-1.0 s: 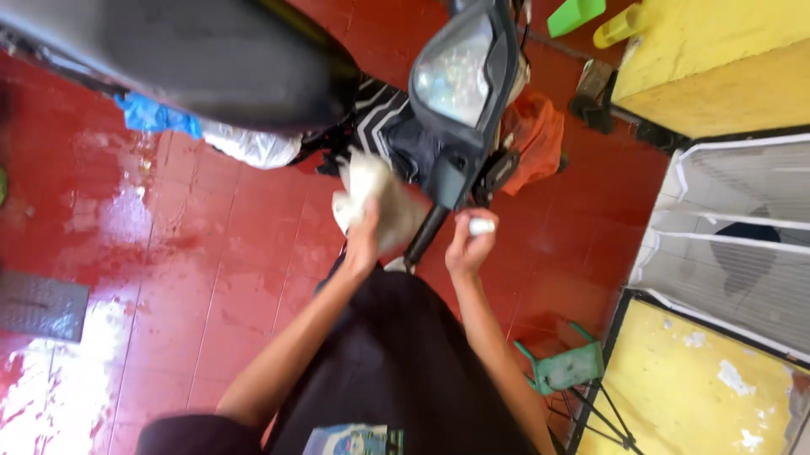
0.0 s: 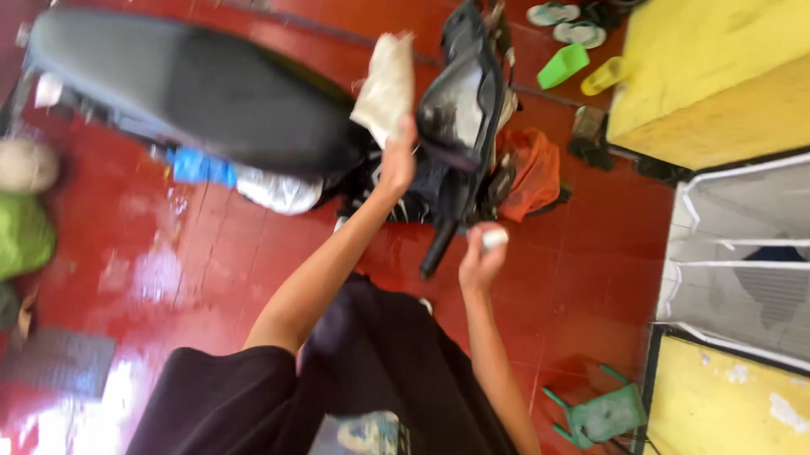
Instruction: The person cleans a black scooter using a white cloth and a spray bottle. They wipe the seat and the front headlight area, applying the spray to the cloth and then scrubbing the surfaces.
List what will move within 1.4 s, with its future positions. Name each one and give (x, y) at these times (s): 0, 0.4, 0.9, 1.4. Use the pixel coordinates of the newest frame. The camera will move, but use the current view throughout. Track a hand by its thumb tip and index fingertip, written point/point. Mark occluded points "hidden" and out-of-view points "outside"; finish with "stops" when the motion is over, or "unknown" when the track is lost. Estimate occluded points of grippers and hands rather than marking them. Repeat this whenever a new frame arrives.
white cloth: (385, 88) (438, 129) (364, 74) (447, 107)
small white spray bottle: (494, 239) (466, 194) (455, 183) (459, 185)
left hand: (415, 111)/(406, 116) (435, 175)/(450, 146) (376, 69)/(374, 83) (446, 157)/(467, 131)
right hand: (476, 226)/(476, 227) (461, 175)/(465, 179) (456, 165)/(460, 171) (459, 163)/(464, 169)

